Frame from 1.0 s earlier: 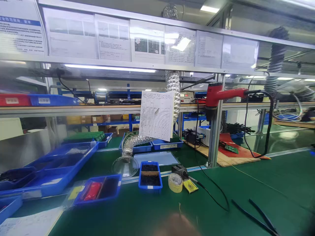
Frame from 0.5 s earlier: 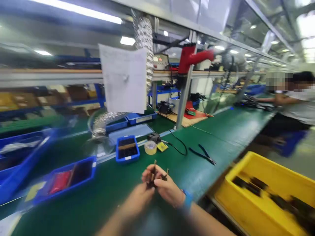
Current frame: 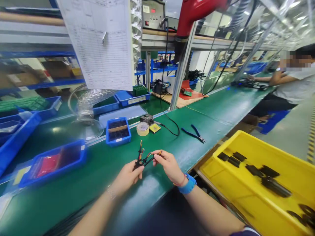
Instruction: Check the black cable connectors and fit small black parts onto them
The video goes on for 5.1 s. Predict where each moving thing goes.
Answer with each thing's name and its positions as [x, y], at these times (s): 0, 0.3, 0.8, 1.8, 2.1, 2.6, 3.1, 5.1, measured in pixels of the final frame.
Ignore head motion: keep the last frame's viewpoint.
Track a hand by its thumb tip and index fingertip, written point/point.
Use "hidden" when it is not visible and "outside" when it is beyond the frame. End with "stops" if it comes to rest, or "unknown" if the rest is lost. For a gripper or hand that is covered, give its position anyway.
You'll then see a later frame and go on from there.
bundle of black cables: [138, 167] [135, 166] [110, 190] [105, 173] [102, 179] [97, 185] stops
blue-handled cutting pliers: [196, 135] [196, 135] [177, 151] [178, 152] [181, 151] [177, 153] [177, 174] hidden
single black cable: hidden hidden hidden hidden hidden [124, 195] [137, 182] hidden
left hand: [144, 166]/[142, 171] [136, 165]/[136, 163] [113, 165]/[113, 160] [110, 166]/[108, 167] [106, 165]/[107, 162] [128, 200]/[125, 195] [149, 171]/[147, 157] unknown
right hand: [154, 156]/[150, 155] [183, 136]/[182, 132] [175, 154]/[173, 147] [177, 154]/[176, 151] [180, 153]/[178, 150] [175, 158]/[175, 151] [176, 183]/[173, 167] unknown

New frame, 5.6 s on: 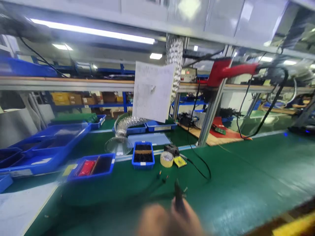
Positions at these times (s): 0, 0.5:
blue-handled cutting pliers: [179, 197] [183, 213]
left hand: [169, 211]/[167, 218] [165, 213]/[162, 210]
right hand: [176, 204]/[174, 199] [183, 221]/[180, 200]

